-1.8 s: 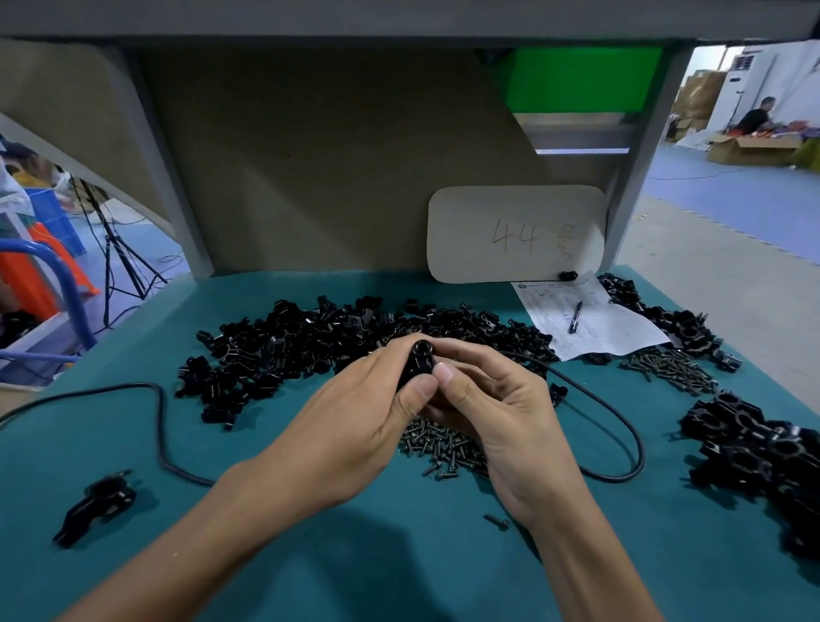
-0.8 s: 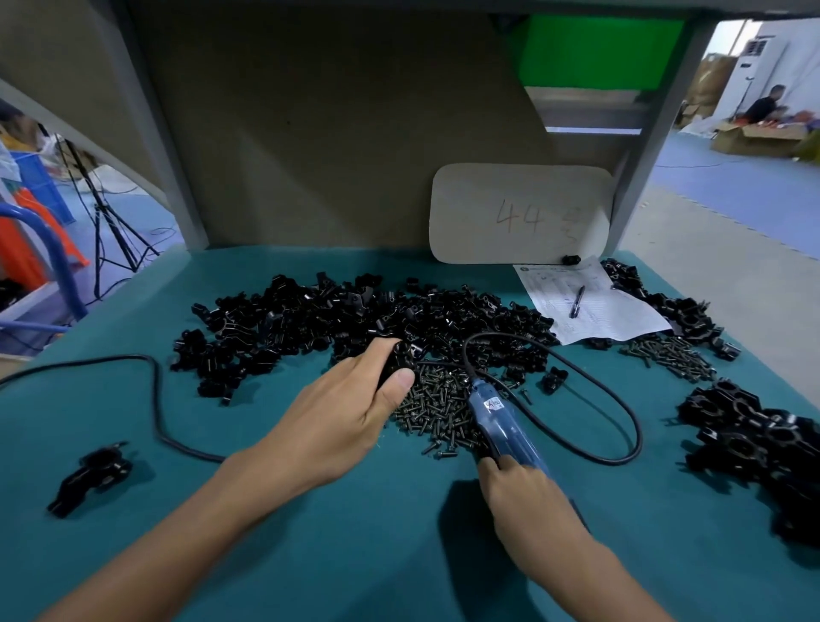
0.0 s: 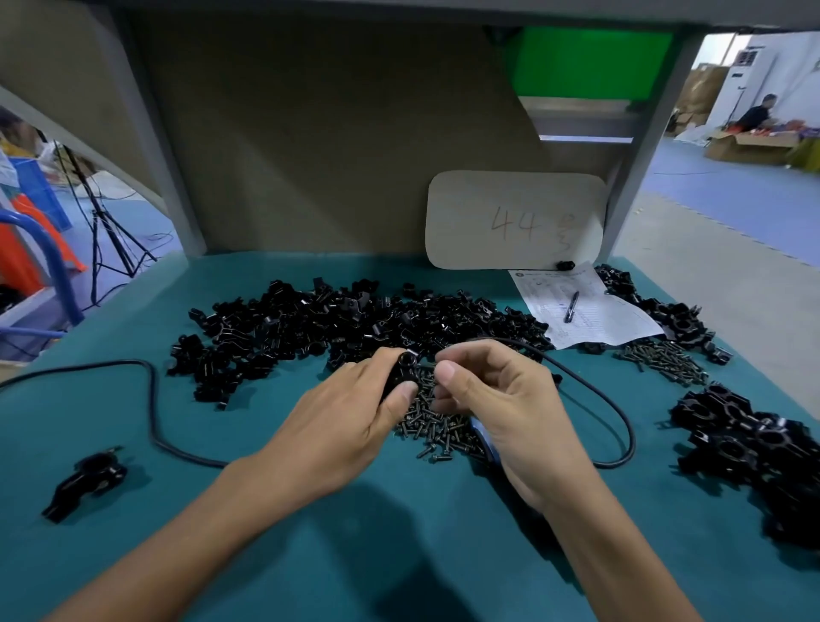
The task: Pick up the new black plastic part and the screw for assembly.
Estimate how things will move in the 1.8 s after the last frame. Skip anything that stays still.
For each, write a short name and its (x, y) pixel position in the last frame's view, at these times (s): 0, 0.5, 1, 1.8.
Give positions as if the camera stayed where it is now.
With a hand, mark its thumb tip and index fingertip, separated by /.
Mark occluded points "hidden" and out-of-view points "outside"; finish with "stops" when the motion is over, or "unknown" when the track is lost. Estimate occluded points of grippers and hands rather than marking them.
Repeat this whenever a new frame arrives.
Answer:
black plastic clamp part: (402, 372) (406, 376) (407, 382) (408, 396)
left hand: (412, 386)/(415, 367) (416, 390)/(417, 363) (416, 396)/(419, 373) (419, 409)/(422, 394)
right hand: (439, 371)/(435, 366) (428, 382)/(418, 363) (427, 375)/(439, 407) (426, 394)/(442, 423)

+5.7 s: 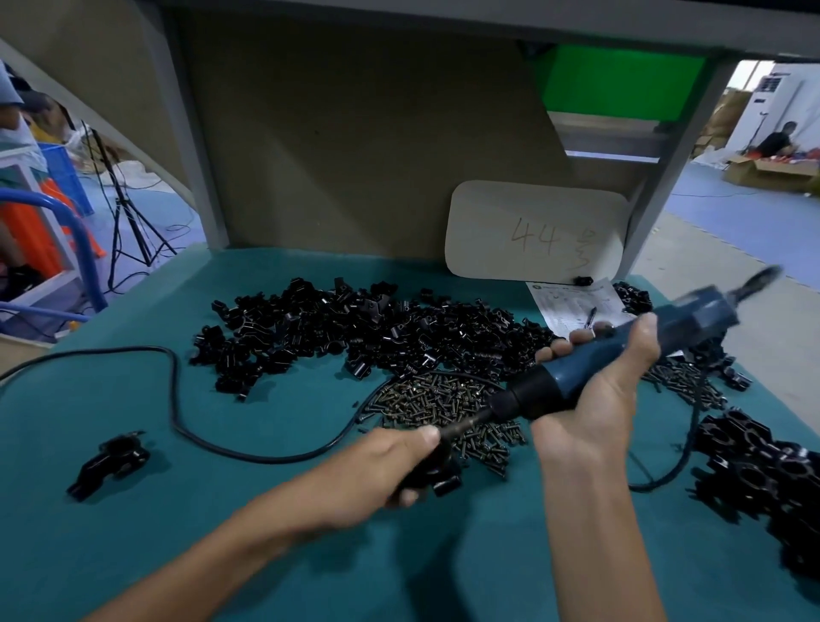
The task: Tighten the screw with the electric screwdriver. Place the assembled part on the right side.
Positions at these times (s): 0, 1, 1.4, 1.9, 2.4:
blue electric screwdriver: (609, 355) (563, 397) (541, 460) (532, 472) (532, 472)
black plastic clamp part: (430, 469) (387, 453) (376, 441) (397, 432) (408, 422)
left hand: (440, 417)/(446, 460) (420, 467)/(411, 451) (414, 454)/(397, 442) (432, 444)/(419, 419) (442, 433)/(425, 414)
right hand: (598, 315)/(610, 321) (531, 368)/(543, 367) (539, 450)/(552, 460) (527, 420)/(533, 431) (486, 427)/(469, 414)

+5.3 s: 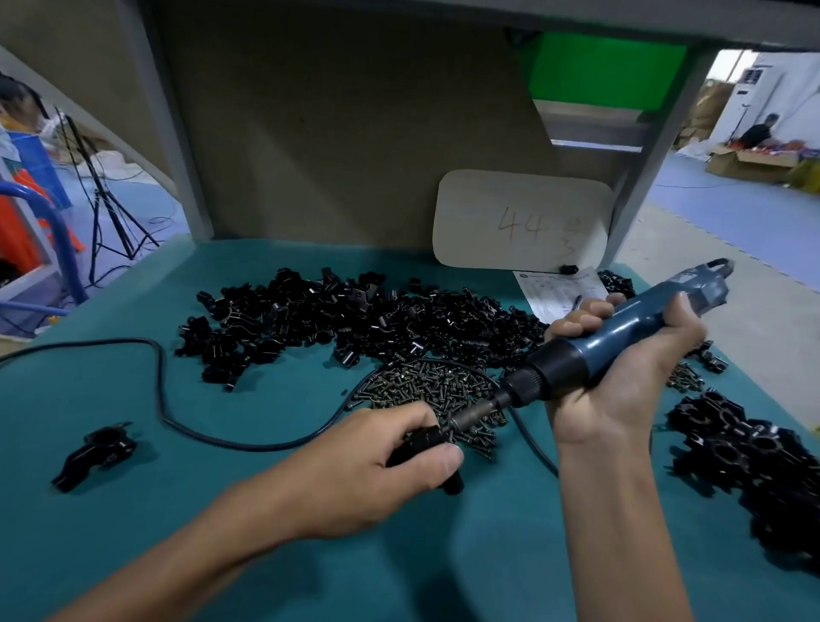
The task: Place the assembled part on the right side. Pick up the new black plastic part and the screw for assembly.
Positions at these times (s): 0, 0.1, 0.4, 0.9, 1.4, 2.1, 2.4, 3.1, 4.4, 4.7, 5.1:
blue electric screwdriver: (602, 349) (602, 347) (598, 352) (590, 361) (583, 369) (569, 364) (565, 372) (532, 462) (522, 467) stops
black plastic clamp part: (425, 451) (424, 452) (414, 442) (416, 442) (413, 447) (408, 453) (408, 456) (387, 438) hidden hidden hidden
left hand: (460, 453)/(440, 461) (465, 464)/(437, 459) (442, 459)/(405, 431) (451, 457)/(408, 430) (448, 456)/(406, 430) (437, 458)/(397, 436) (433, 466)/(394, 439) (430, 463)/(392, 440) (335, 367)/(357, 327) (351, 366)/(357, 347) (352, 373)/(346, 354)

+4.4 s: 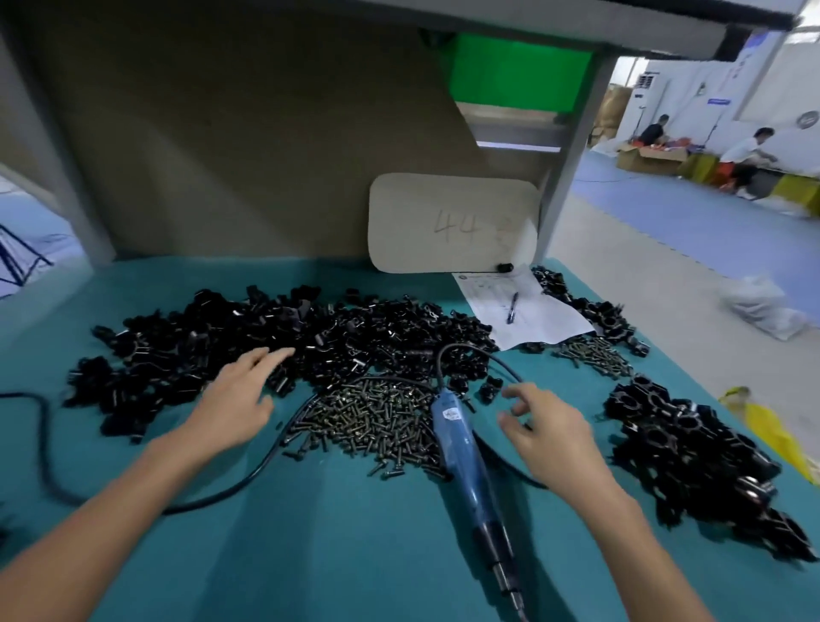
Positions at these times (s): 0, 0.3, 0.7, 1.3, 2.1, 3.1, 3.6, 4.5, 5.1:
black plastic clamp part: hidden (281, 383) (267, 389) (236, 368) (286, 375) (333, 400) (333, 402) (333, 399) (303, 404)
small black plastic clamp piece: hidden hidden hidden hidden (399, 353) (366, 398) (362, 390) (358, 387) (323, 395)
left hand: (267, 397)/(290, 350) (287, 394)/(292, 372) (288, 402)/(278, 382) (240, 320)/(252, 371) (310, 373)/(326, 369) (347, 410)/(359, 366) (363, 404)/(387, 355) (364, 398)/(385, 370) (314, 405)/(326, 374)
right hand: (501, 413)/(501, 396) (407, 367)/(401, 354) (419, 365)/(394, 355) (407, 365)/(410, 370) (393, 359)/(414, 352) (379, 405)/(362, 363) (385, 410)/(373, 361) (379, 420)/(365, 367) (382, 458)/(382, 458)

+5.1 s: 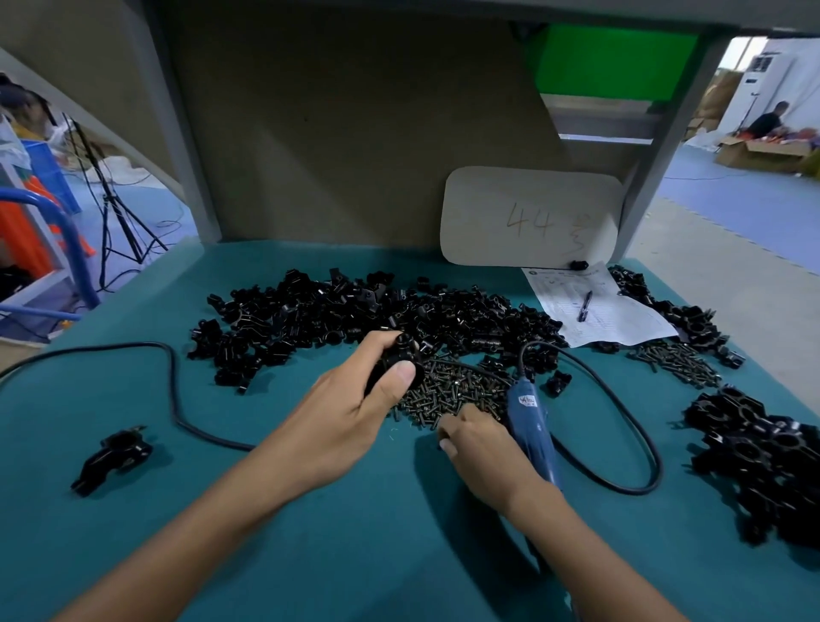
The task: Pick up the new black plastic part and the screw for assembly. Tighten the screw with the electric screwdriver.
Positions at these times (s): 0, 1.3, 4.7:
black plastic clamp part: (395, 364) (425, 382) (423, 405)
small black plastic clamp piece: (413, 358) (439, 376) (435, 402)
left hand: (408, 364)/(413, 342) (436, 398)/(440, 355) (438, 429)/(424, 420)
right hand: (448, 434)/(447, 434) (449, 363)/(462, 406) unknown

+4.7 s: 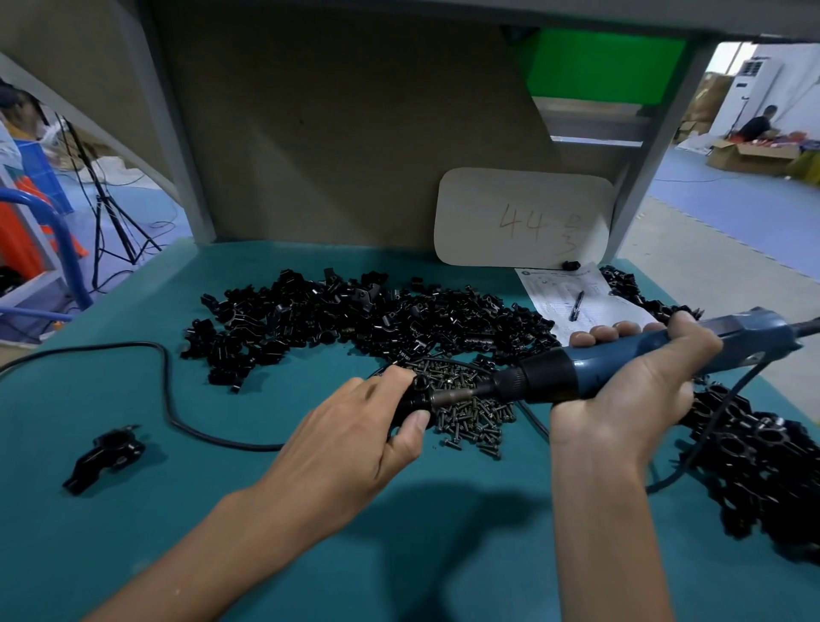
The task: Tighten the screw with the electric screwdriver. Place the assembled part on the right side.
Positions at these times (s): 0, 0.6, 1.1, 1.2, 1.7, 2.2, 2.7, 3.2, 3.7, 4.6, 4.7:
blue electric screwdriver: hidden hidden hidden hidden (600, 426) hidden hidden hidden (564, 454) stops
black plastic clamp part: (413, 400) (412, 403) (417, 418) (417, 424) (364, 417) (386, 423) (412, 422) (404, 417) (390, 401) (364, 383) (361, 382)
small black plastic clamp piece: (424, 398) (424, 400) (432, 421) (430, 425) (364, 403) (391, 406) (436, 419) (428, 394) (418, 392) (376, 386) (374, 384)
left hand: (427, 423)/(414, 415) (426, 423)/(417, 413) (434, 419)/(420, 421) (434, 427)/(422, 428) (367, 415)/(378, 431) (390, 416)/(395, 432) (449, 476)/(425, 360) (442, 458)/(437, 380) (416, 407)/(421, 367) (368, 368)/(368, 363) (361, 361)/(362, 371)

